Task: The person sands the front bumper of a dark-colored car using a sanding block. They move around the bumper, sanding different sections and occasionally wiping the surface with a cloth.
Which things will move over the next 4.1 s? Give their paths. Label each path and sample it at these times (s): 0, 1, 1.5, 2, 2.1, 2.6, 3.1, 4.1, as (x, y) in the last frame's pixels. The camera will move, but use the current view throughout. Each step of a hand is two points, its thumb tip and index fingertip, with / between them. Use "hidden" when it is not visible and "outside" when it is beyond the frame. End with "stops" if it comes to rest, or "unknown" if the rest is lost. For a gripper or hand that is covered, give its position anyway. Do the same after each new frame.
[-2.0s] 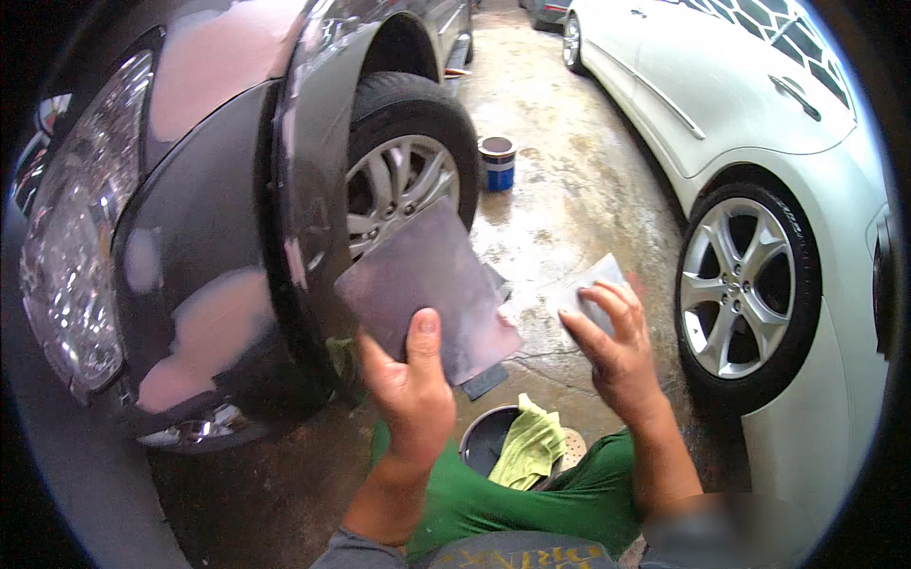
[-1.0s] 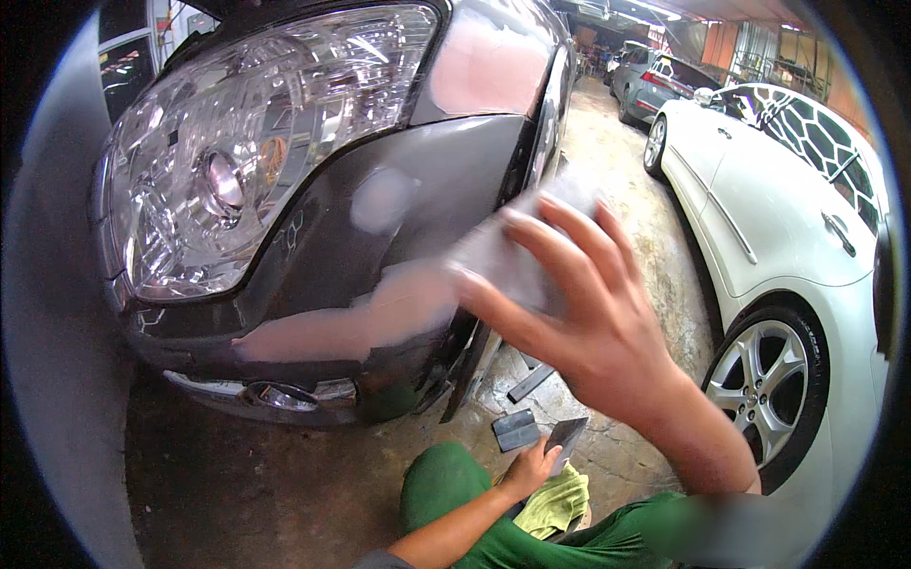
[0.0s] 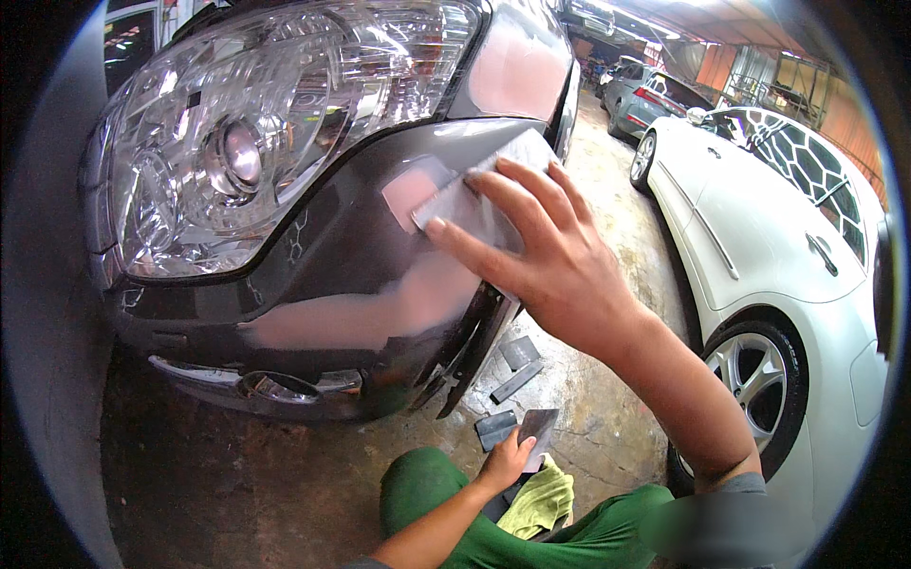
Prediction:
large metal putty spreader: (537, 435) (535, 435) (534, 434) (534, 434) (533, 435) (532, 441) (515, 455) (549, 447)
thin metal putty spreader: (484, 192) (466, 170) (474, 208) (450, 184) (456, 203) (600, 362) (609, 458) (633, 424)
left hand: (533, 438)/(526, 428) (532, 437)/(526, 428) (531, 436)/(525, 428) (530, 436)/(525, 431) (529, 436)/(524, 429) (532, 441)/(524, 437) (517, 459)/(510, 451) (546, 453)/(537, 436)
right hand: (503, 263)/(433, 232) (494, 242)/(401, 220) (497, 273)/(429, 252) (480, 255)/(393, 234) (483, 269)/(405, 249) (581, 415)/(562, 397) (612, 480)/(612, 448) (636, 449)/(632, 413)

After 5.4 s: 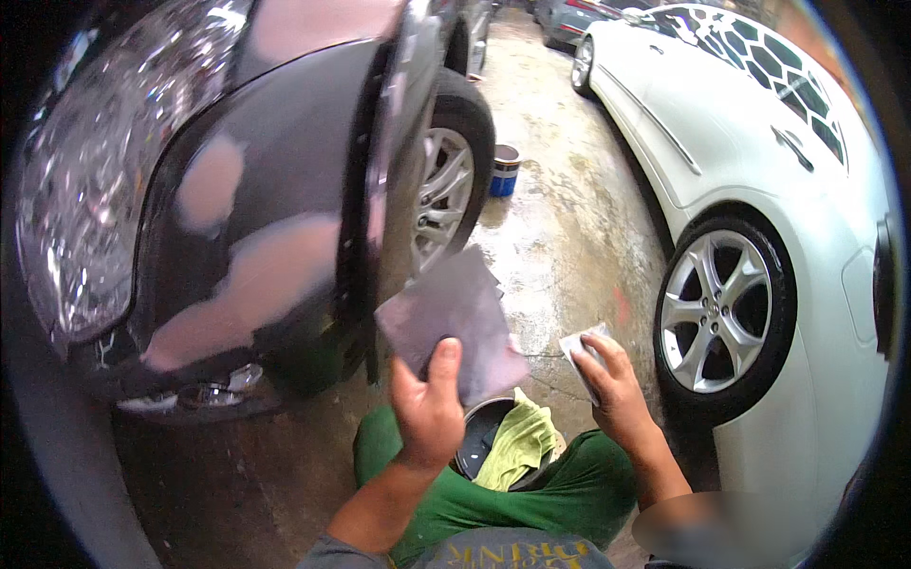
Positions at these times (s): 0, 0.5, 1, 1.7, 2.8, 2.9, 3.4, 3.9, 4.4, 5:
large metal putty spreader: (450, 324) (476, 339) (423, 364) (509, 375) (519, 379) (518, 380) (520, 378) (513, 383) (507, 380) (492, 373)
thin metal putty spreader: (587, 356) (542, 372) (568, 221) (306, 128) (350, 104) (349, 95) (349, 108) (324, 123) (323, 114) (376, 45)
dark gray fender flare: (399, 156) (399, 156) (397, 138) (450, 90) (447, 58) (449, 49) (446, 54) (455, 85) (449, 79) (444, 217)
left hand: (456, 345)/(446, 322) (464, 376)/(463, 360) (420, 385)/(383, 356) (506, 399)/(494, 378) (512, 403)/(496, 391) (512, 403)/(496, 392) (514, 403)/(497, 394) (508, 405)/(490, 396) (500, 405)/(458, 360) (489, 398)/(472, 387)
right hand: (580, 382)/(567, 359) (568, 400)/(555, 367) (560, 295)/(581, 206) (343, 179)/(263, 129) (384, 144)/(315, 94) (381, 132)/(320, 79) (390, 147)/(318, 97) (349, 170)/(268, 134) (348, 164)/(265, 127) (369, 107)/(287, 72)

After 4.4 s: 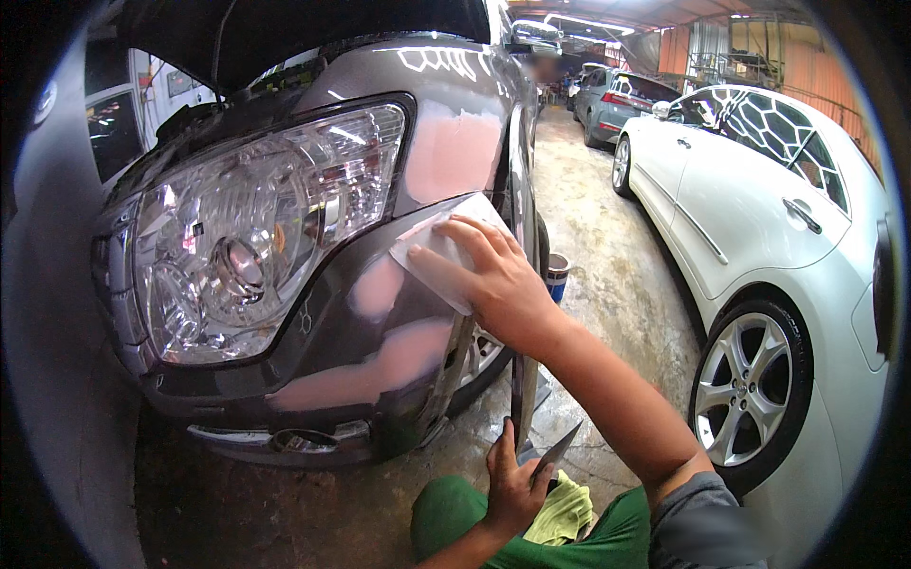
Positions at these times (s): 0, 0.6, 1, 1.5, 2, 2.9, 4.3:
large metal putty spreader: (557, 450) (544, 446) (533, 441) (515, 451) (557, 467) (559, 468) (576, 455)
thin metal putty spreader: (453, 250) (493, 212) (497, 200) (622, 348) (638, 377) (579, 446) hidden
dark gray fender flare: (524, 220) (517, 325) (507, 312) (493, 273) (481, 253) stops
left hand: (550, 470)/(519, 433) (540, 464)/(526, 458) (529, 460)/(513, 453) (511, 470)/(488, 446) (552, 478)/(548, 472) (558, 470)/(551, 469) (557, 482)/(550, 477)
right hand: (464, 286)/(416, 254) (484, 251)/(437, 221) (494, 235)/(445, 207) (625, 362)/(616, 331) (634, 395)/(634, 362) (574, 455)/(558, 433) (451, 470)/(414, 406)

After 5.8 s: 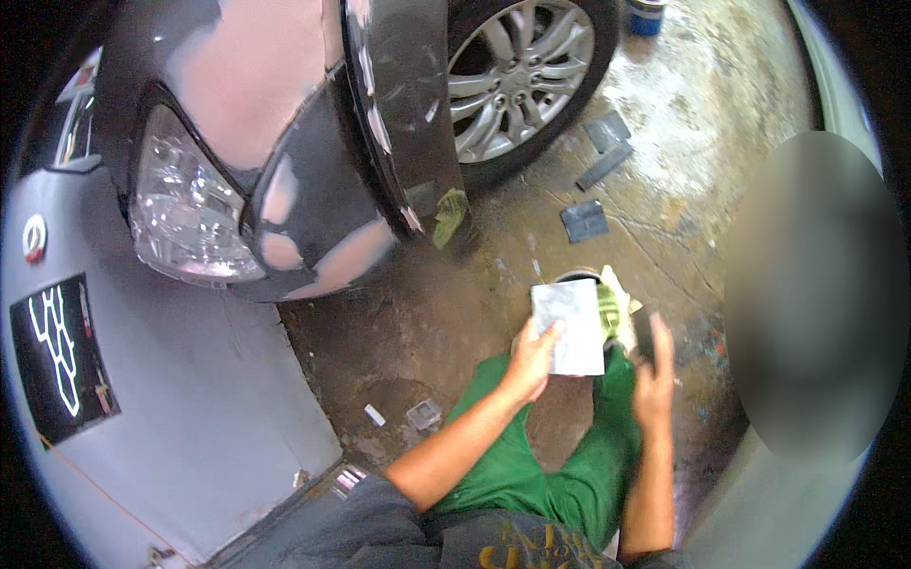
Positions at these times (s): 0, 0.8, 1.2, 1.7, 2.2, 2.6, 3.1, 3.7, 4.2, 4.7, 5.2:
large metal putty spreader: (568, 327) (407, 477) (323, 482) (234, 412) (206, 296) (210, 282) (224, 282) (207, 298) (196, 284) (219, 404) outside
thin metal putty spreader: hidden (541, 493) (426, 437) (333, 354) (341, 292) (320, 339) (298, 378) (298, 363) (296, 324) (200, 475) outside
left hand: (561, 325)/(564, 316) (392, 477)/(408, 453) (310, 483)/(321, 466) (219, 419)/(228, 384) (191, 300)/(205, 259) (195, 286)/(210, 248) (207, 281)/(223, 256) (188, 294)/(202, 259) (179, 280)/(193, 241) (206, 412)/(227, 393) outside
right hand: (644, 361)/(654, 318) (514, 511)/(545, 486) (414, 456)/(436, 432) (331, 367)/(349, 352) (328, 306)/(352, 292) (319, 349)/(336, 340) (285, 380)/(299, 381) (280, 362)/(284, 348) (276, 324)/(269, 301) (200, 463)/(175, 474) outside

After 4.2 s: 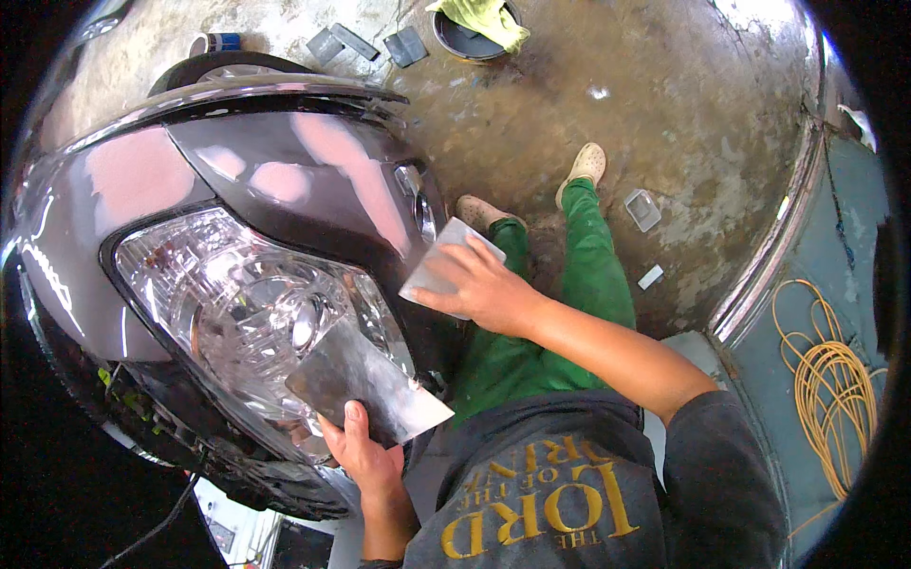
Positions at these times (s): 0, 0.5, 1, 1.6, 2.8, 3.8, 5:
large metal putty spreader: (367, 387) (465, 333) (871, 249) hidden (238, 393) (222, 392) hidden
thin metal putty spreader: (450, 267) (613, 433) hidden hidden (98, 148) (118, 245) hidden
left hand: (347, 402)/(317, 374) (477, 366)/(453, 316) (870, 291)/(854, 213) unknown
right hand: (454, 300)/(415, 296) (609, 447)/(589, 497) unknown

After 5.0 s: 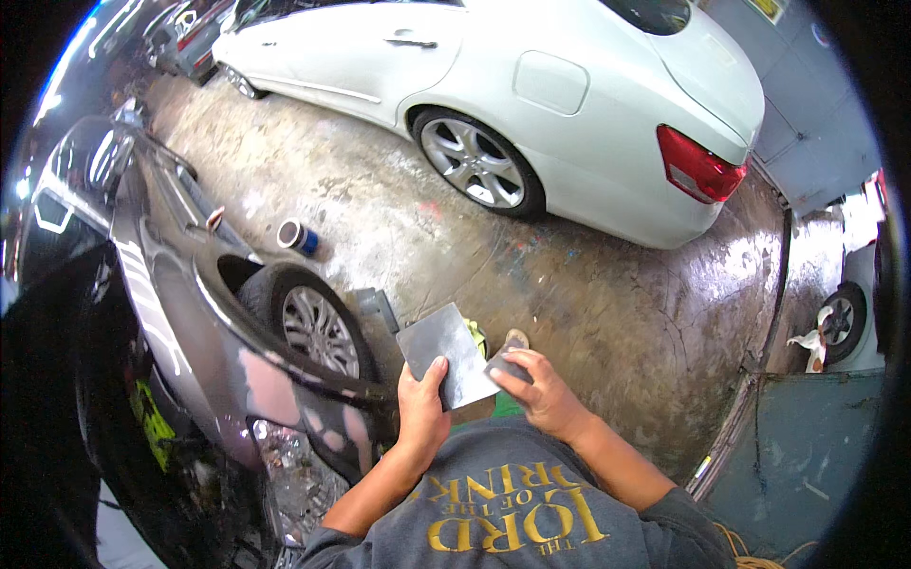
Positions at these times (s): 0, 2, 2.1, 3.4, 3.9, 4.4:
large metal putty spreader: (447, 354) (352, 50) (351, 43) (249, 54) (204, 68) (193, 76)
thin metal putty spreader: (508, 364) (375, 60) (371, 55) (257, 61) (214, 62) (197, 55)
left hand: (439, 358)/(435, 344) (281, 11)/(305, 25) (279, 10)/(299, 23) (183, 63)/(213, 37) (196, 76)/(202, 74) (186, 76)/(190, 79)
right hand: (516, 393)/(494, 378) (391, 60)/(366, 57) (385, 57)/(359, 54) (265, 57)/(255, 59) (224, 59)/(208, 63) (197, 55)/(194, 50)

